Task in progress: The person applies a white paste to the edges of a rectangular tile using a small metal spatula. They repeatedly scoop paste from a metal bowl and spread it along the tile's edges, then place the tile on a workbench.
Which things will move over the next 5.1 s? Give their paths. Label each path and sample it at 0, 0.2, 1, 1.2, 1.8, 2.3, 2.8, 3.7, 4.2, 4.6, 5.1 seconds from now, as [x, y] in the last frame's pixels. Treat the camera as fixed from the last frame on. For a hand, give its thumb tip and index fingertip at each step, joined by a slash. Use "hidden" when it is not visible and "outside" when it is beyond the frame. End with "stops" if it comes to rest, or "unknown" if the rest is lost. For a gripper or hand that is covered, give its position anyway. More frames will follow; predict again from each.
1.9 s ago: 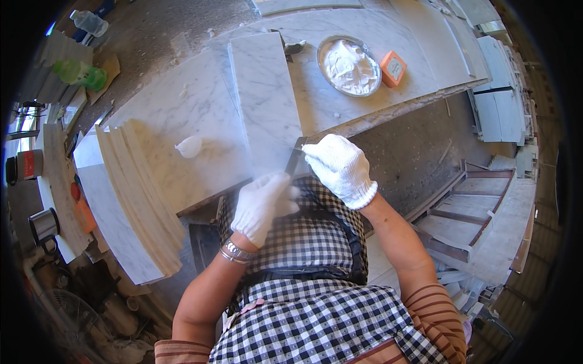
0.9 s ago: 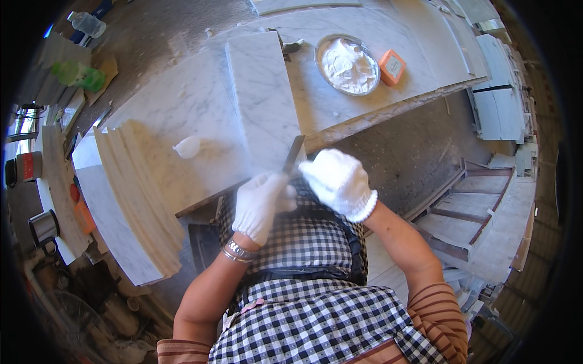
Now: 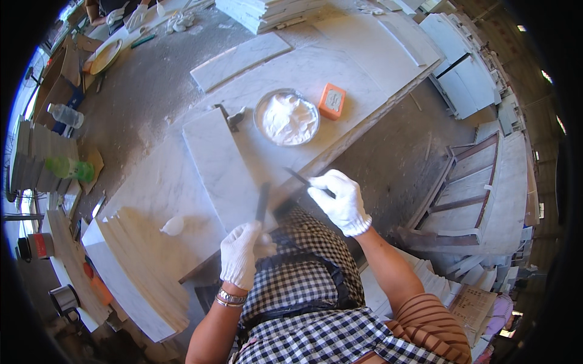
grey-veined white marble tile: [223, 171] [223, 171] [223, 171] [223, 171] [223, 171] [223, 171] [233, 173] [235, 191] [249, 191] stops
narrow metal paste spatula: [262, 204] [272, 169] [279, 144] stops
flat metal scraper blade: [300, 178] [326, 179] [290, 226] [299, 223] [282, 211] [312, 174] [295, 186] [314, 165] [308, 173] [295, 173] [292, 179]
left hand: [254, 222]/[261, 227] [260, 190]/[266, 194] [283, 227]/[287, 226] [233, 233]/[230, 225] [266, 250]/[232, 221] [242, 244]/[229, 229] [215, 208]/[203, 197] [206, 196]/[187, 191] [261, 218]/[241, 169] [272, 213]/[256, 163] [270, 213]/[257, 165]
right hand: [312, 190]/[314, 185] [334, 194]/[335, 191] [306, 238]/[299, 218] [312, 237]/[304, 219] [291, 219]/[286, 205] [312, 188]/[307, 186] [299, 200]/[295, 197] [316, 182]/[311, 176] [322, 181]/[319, 172] [313, 179]/[306, 167] [316, 184]/[304, 173]

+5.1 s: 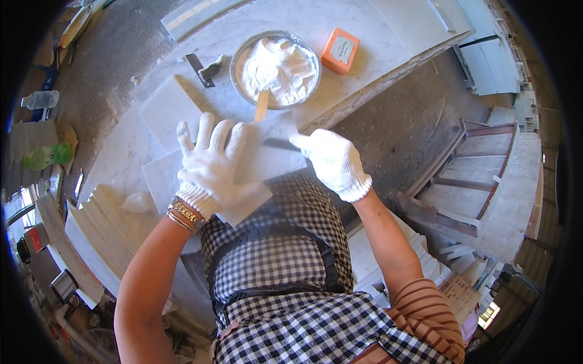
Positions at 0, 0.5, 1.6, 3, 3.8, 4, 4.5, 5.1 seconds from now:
flat metal scraper blade: [281, 145] [280, 155] [291, 147] [279, 172] [282, 157] [314, 171] [292, 179] [325, 173]
left hand: [255, 183]/[239, 126] [252, 183]/[237, 127] [256, 184]/[237, 123] [257, 181]/[238, 121] [257, 179]/[237, 122] [258, 180]/[237, 119] [260, 179]/[237, 119] [289, 157]/[256, 113]
right hand: [311, 152]/[297, 139] [310, 152]/[291, 141] [310, 162]/[301, 148] [305, 180]/[297, 166] [310, 167]/[299, 155] [330, 187]/[323, 174] [314, 189]/[308, 174] [339, 188]/[337, 172]

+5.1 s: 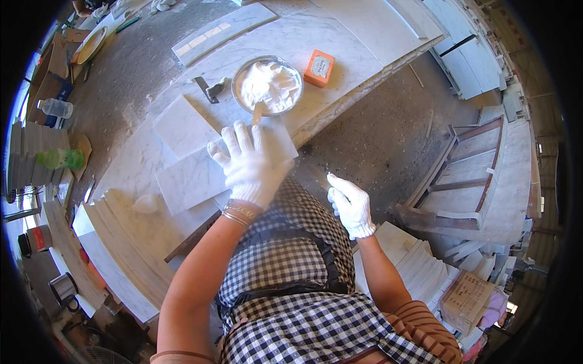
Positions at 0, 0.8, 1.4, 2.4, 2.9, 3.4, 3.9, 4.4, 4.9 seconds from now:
grey-veined white marble tile: [228, 167] [226, 166] [226, 162] [220, 157] [224, 165] [226, 171] [222, 170] [217, 172] [217, 172]
flat metal scraper blade: [318, 177] [321, 166] [304, 149] [300, 121] [315, 136] [319, 141] [311, 97] [295, 76] hidden
small white squeeze bottle: [147, 204] [147, 204] [147, 204] [147, 204] [147, 204] [147, 204] [147, 204] [147, 204] [144, 218]
left hand: [284, 164]/[253, 126] [261, 165]/[248, 130] [255, 160]/[256, 138] [259, 147]/[248, 138] [265, 176]/[255, 154] [274, 183]/[261, 160] [248, 199]/[234, 177] [160, 211]/[146, 216] [165, 203]/[144, 207]
right hand: [332, 190]/[329, 175] [322, 185]/[325, 168] [311, 171]/[318, 150] [302, 147]/[308, 128] [318, 158]/[324, 137] [322, 164]/[327, 146] [326, 109]/[324, 98] [295, 86]/[291, 67] [236, 84]/[232, 83]

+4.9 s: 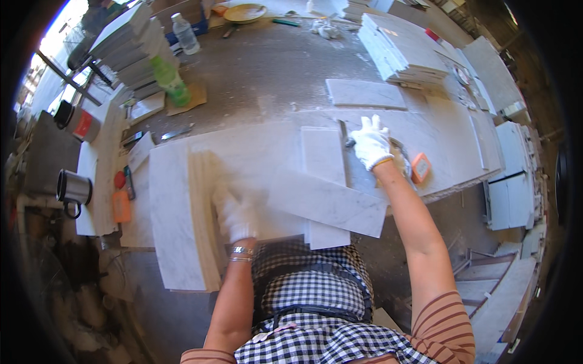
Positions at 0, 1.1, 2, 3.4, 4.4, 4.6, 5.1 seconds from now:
crumpled sandpaper scrap: [352, 140] [376, 233] [387, 219] [367, 237] [359, 246] [405, 213] [415, 156]
small white squeeze bottle: [221, 196] [238, 167] [251, 173] stops
left hand: [248, 196]/[223, 186] [247, 171]/[228, 160] [300, 217]/[288, 184] [335, 231]/[338, 184] stops
right hand: [358, 144]/[353, 140] [366, 238]/[367, 227] [382, 229]/[384, 219] [364, 246]/[364, 241] [353, 253]/[350, 247] [397, 222]/[399, 213] [408, 188]/[415, 175]

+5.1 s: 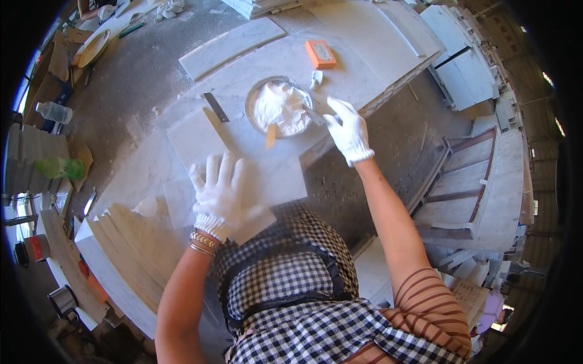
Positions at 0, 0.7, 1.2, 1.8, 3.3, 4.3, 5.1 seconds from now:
grey-veined white marble tile: [237, 191] [237, 191] [237, 191] [237, 191] [236, 185] [234, 215] [178, 247]
left hand: [261, 209]/[237, 162] [256, 206]/[238, 160] [265, 206]/[237, 159] [260, 205]/[238, 160] [253, 247]/[251, 233] [225, 230]/[230, 224] [169, 255]/[166, 248]
right hand: [328, 118]/[330, 99] [282, 200]/[287, 156] [299, 199]/[291, 169] [304, 194]/[306, 163] [300, 168]/[296, 165] [311, 255]/[289, 226] [284, 260]/[267, 232]

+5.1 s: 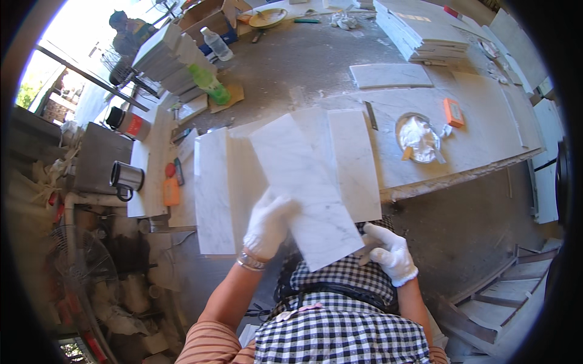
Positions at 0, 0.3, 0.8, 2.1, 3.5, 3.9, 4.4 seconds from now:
grey-veined white marble tile: [305, 189] [229, 188] [212, 187] stops
left hand: [285, 196]/[284, 190] [206, 187]/[212, 187] [171, 173]/[162, 166] [227, 131]/[205, 114] [338, 258]/[344, 228] [341, 255]/[346, 227] [290, 175]/[262, 163]
right hand: [370, 252]/[364, 229] [368, 248]/[361, 229] [366, 243]/[360, 228] [364, 240]/[359, 227] [376, 215]/[379, 206] [375, 215]/[382, 202] [430, 181]/[444, 170]

